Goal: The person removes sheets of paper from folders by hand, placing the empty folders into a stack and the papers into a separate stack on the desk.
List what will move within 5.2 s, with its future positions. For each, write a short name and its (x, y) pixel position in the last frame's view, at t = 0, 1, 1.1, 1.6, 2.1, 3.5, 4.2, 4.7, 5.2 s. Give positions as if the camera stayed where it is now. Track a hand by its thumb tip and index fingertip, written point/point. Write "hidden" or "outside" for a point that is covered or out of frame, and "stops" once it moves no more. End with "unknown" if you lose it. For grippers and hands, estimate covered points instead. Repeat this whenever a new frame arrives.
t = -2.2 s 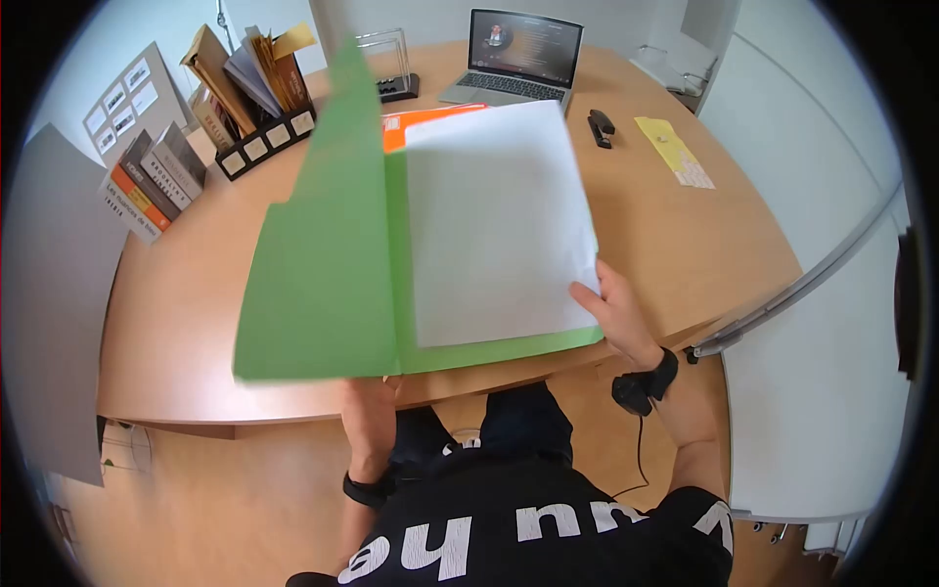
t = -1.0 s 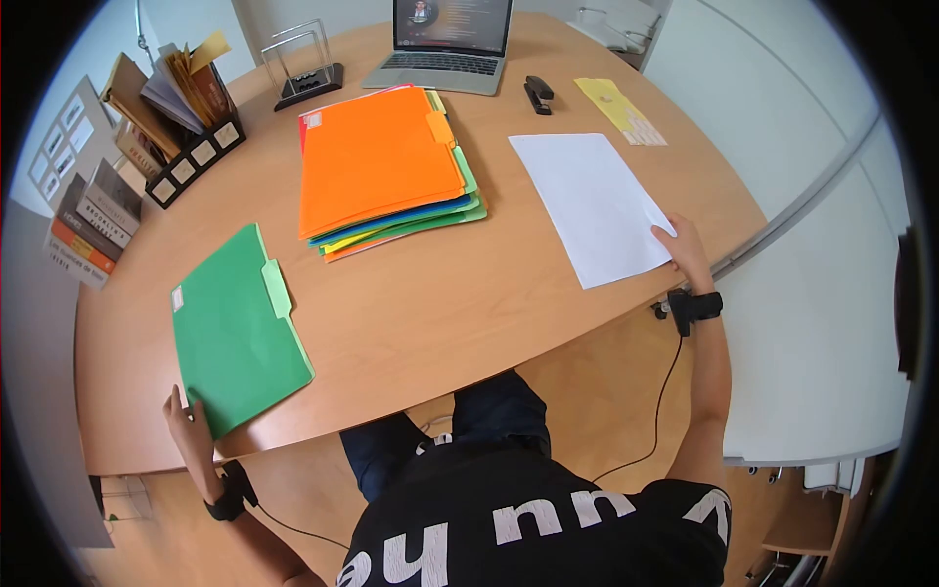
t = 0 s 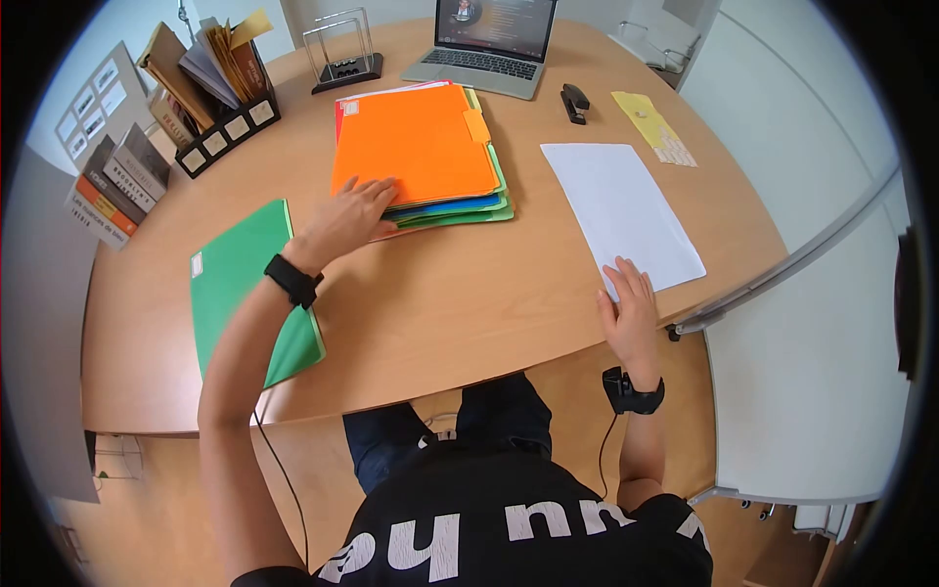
orange folder: (414, 147) (354, 234) (338, 255) (452, 242) (252, 270) (240, 295) stops
orange folder: hidden (414, 120) (414, 120) (414, 120) (414, 120) (413, 140) (394, 165) (373, 219) (312, 212)
white paper sheet: hidden (464, 243) (467, 262) (586, 174) (624, 198) (638, 219) stops
white paper sheet: hidden hidden hidden hidden hidden hidden (449, 184) (452, 151) (492, 182)
left hand: (390, 203)/(397, 187) (295, 324)/(295, 289) (308, 374)/(305, 336) (376, 375)/(350, 330) (196, 360)/(183, 335) (371, 207)/(378, 194) (349, 215)/(348, 226) (377, 319)/(356, 269) (259, 349)/(238, 320)
right hand: (605, 293)/(611, 271) (540, 321)/(558, 267) (541, 311)/(548, 271) (582, 339)/(567, 333) (703, 259)/(696, 246) (500, 185)/(502, 177) (526, 159)/(512, 171) (532, 187)/(523, 176) (574, 239)/(561, 247)

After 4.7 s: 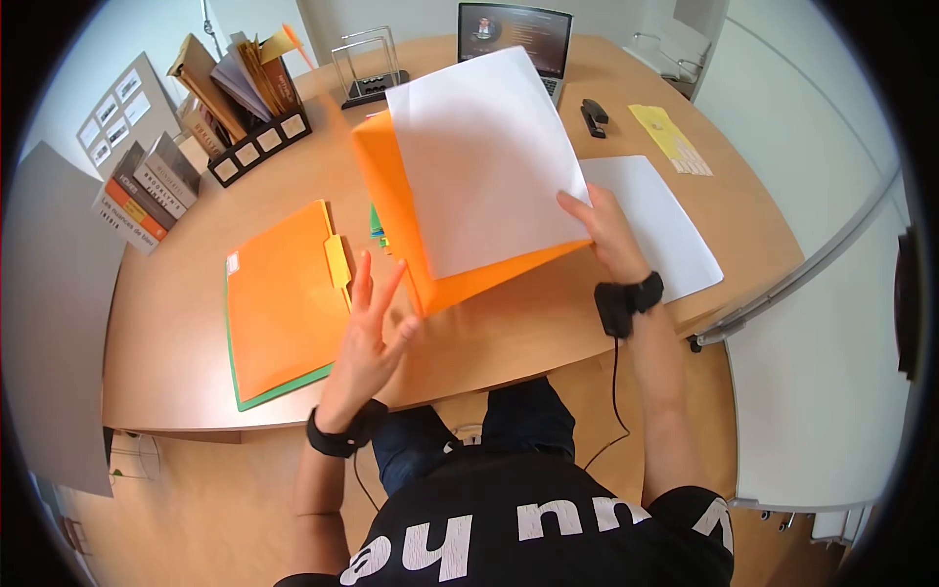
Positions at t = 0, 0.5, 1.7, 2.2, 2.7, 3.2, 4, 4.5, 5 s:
orange folder: (411, 227) (356, 219) (281, 298) stops
green folder: (463, 114) (463, 114) (463, 114) (449, 162) (441, 158) (439, 157) (293, 302) (286, 308) (282, 305)
white paper sheet: (487, 164) (525, 193) (650, 228) (650, 228) (650, 228) (650, 228) (650, 228) hidden hidden
white paper sheet: hidden hidden hidden hidden (481, 177) (488, 161) (644, 175) (648, 230) (655, 232)
left hand: (417, 321)/(397, 274) (300, 348)/(279, 320) (241, 329)/(223, 301) (423, 216)/(424, 192) (386, 187)/(385, 185) (378, 267)/(362, 236) (233, 382)/(225, 365) (229, 386)/(217, 379) (313, 285)/(303, 248)
right hand: (559, 198)/(551, 189) (600, 246)/(587, 254) (621, 217)/(617, 206) (532, 192)/(533, 193) (526, 187)/(532, 186) (559, 175)/(550, 171) (709, 238)/(700, 233) (708, 255)/(707, 253) (565, 205)/(560, 196)

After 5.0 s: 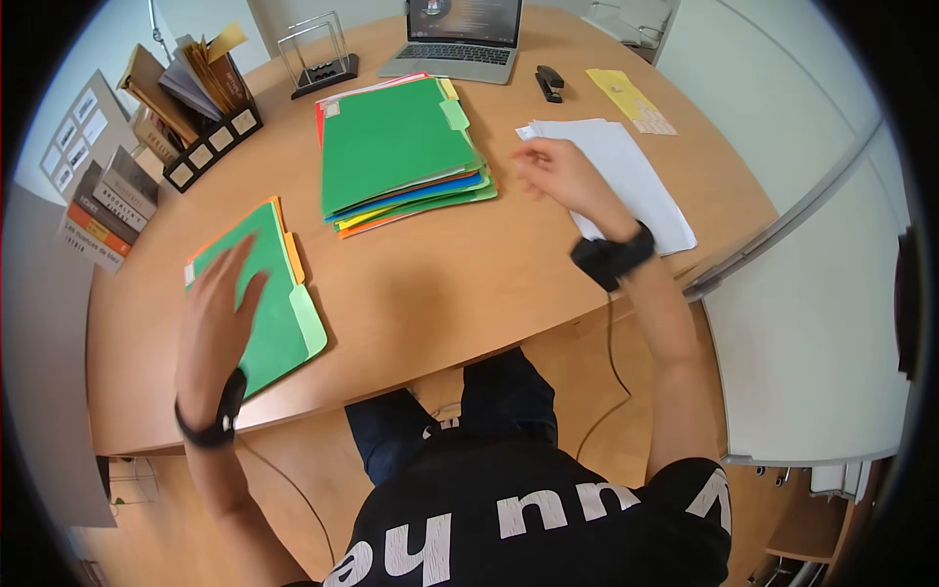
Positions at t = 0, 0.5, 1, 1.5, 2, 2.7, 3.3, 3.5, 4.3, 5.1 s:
green folder: (396, 145) (394, 136) (395, 141) (375, 157) (413, 138) (345, 192) (347, 212) (334, 209) (224, 305) (233, 302)
white paper sheet: hidden hidden (414, 157) (437, 164) (475, 198) (465, 179) (466, 178) (467, 184) (585, 158) (615, 184)
left hand: (262, 277)/(249, 239) (381, 192)/(373, 170) (364, 181)/(351, 184) (340, 209)/(345, 211) (360, 246)/(337, 225) (281, 336)/(250, 302) (277, 367)/(266, 340) (274, 373)/(263, 344) (194, 403)/(191, 383) (189, 361)/(172, 346)
right hand: (518, 168)/(513, 159) (484, 170)/(477, 161) (484, 137)/(490, 160) (488, 137)/(502, 134) (500, 157)/(498, 153) (483, 190)/(457, 191) (483, 238)/(493, 259) (474, 247)/(479, 272) (661, 175)/(654, 181) (676, 198)/(682, 202)

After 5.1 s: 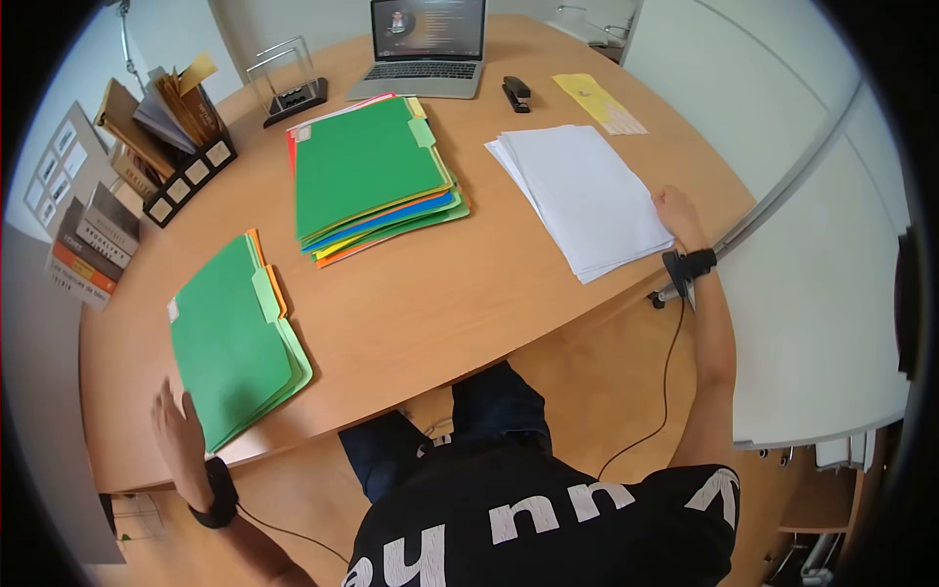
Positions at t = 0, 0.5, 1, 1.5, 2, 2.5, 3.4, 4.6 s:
green folder: (367, 164) (366, 159) (354, 159) (291, 213) (353, 224) (225, 319) (212, 342) (212, 342)
orange folder: hidden hidden hidden (362, 165) (362, 165) (362, 165) (362, 165) (338, 151)
white paper sheet: hidden hidden (390, 172) (385, 198) (446, 151) (572, 142) (588, 190) (588, 190)
left hand: (180, 398)/(163, 384) (343, 217)/(334, 198) (311, 196)/(307, 203) (276, 265)/(284, 242) (291, 349)/(250, 314) (181, 405)/(160, 382) (259, 256)/(255, 232) (303, 187)/(299, 182)
right hand: (649, 198)/(656, 202) (458, 177)/(454, 176) (449, 168)/(453, 175) (457, 196)/(464, 191) (475, 247)/(469, 258) (646, 187)/(638, 203) (496, 168)/(495, 167) (437, 173)/(464, 158)

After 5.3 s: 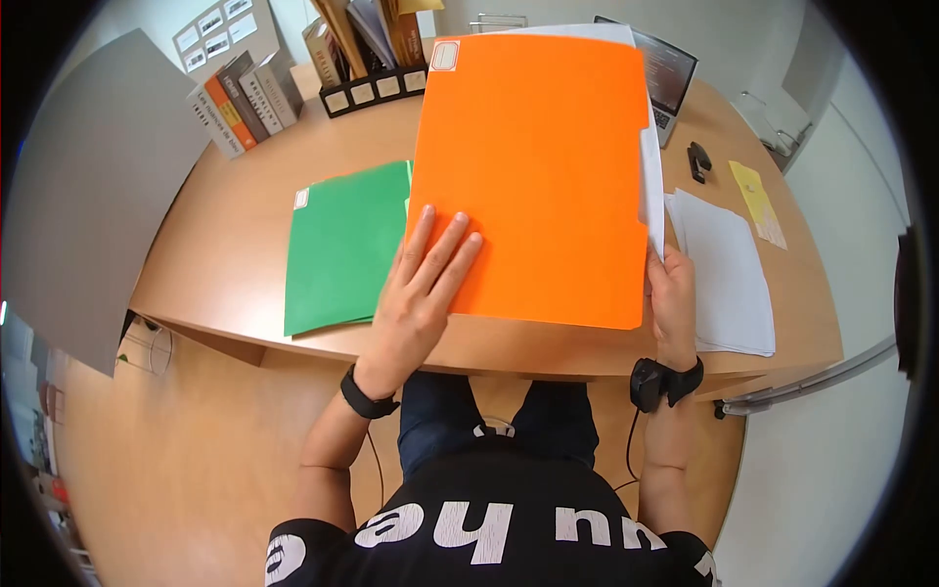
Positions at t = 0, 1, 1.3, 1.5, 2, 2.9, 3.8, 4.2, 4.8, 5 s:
orange folder: (531, 179) (413, 307) stops
yellow folder: (566, 202) (566, 202) (566, 202) (576, 156) (557, 140) (541, 233) (394, 240) (409, 223) stops
red folder: hidden (518, 119) (518, 119) (518, 119) (518, 119) (518, 119) (518, 119) (518, 119) (561, 145) (561, 147)
white paper sheet: (651, 176) (722, 273) (728, 273) (728, 273) (728, 273) (728, 273) hidden hidden hidden hidden
white paper sheet: hidden hidden hidden hidden (577, 174) (651, 166) (726, 278) (734, 276) stops
left hand: (438, 283)/(475, 238) (333, 244)/(355, 214) (536, 192)/(537, 162) (552, 197)/(545, 168) (504, 158)/(500, 163) (441, 328)/(468, 293) (281, 329)/(312, 295) (265, 334)/(300, 289) (545, 188)/(541, 164) (539, 186)/(537, 167)
right hand: (644, 245)/(630, 256) (771, 316)/(769, 320) (758, 307)/(768, 301) (709, 303)/(709, 294) (676, 252)/(675, 244) (648, 279)/(640, 295) (770, 305)/(764, 309) (776, 301)/(785, 300) (626, 196)/(618, 200) (632, 199)/(623, 197)

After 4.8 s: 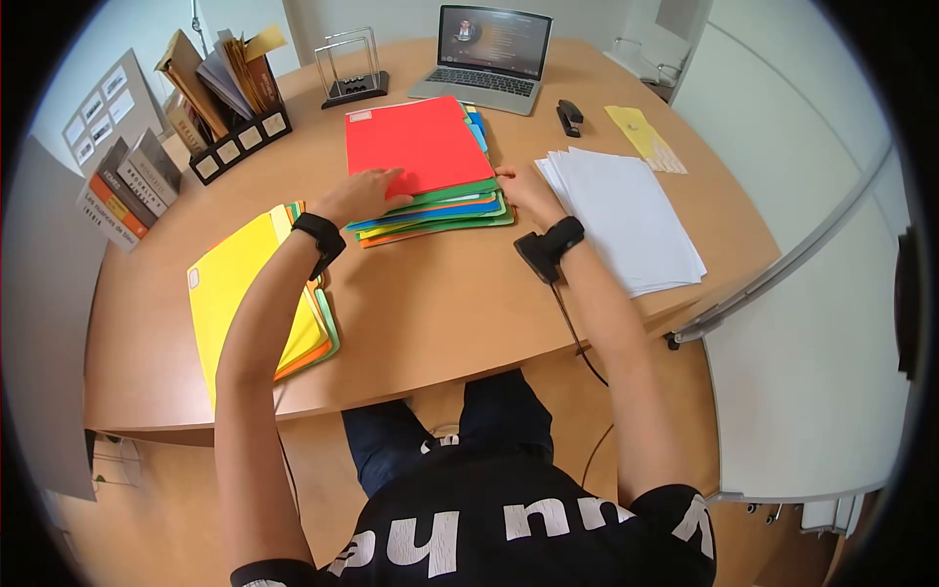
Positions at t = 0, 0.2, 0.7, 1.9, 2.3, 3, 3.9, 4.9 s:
red folder: (417, 147) (417, 148) (388, 140) (459, 202) (255, 260) (258, 298) (257, 270) (257, 270)
green folder: (448, 192) (448, 192) (448, 192) (448, 192) (448, 192) (448, 192) (424, 159) (346, 189)
white paper sheet: hidden hidden (443, 161) (582, 137) (626, 215) stops
left hand: (407, 196)/(399, 172) (402, 195)/(398, 176) (368, 178)/(368, 164) (399, 272)/(425, 226) (218, 382)/(231, 322) (221, 403)/(245, 348) (405, 212)/(395, 176) (330, 242)/(348, 262)
right hand: (497, 175)/(491, 182) (503, 176)/(494, 177) (493, 174)/(512, 172) (651, 180)/(643, 178) (697, 241)/(696, 237) (556, 210)/(561, 194) (505, 195)/(502, 186) (488, 206)/(521, 177)

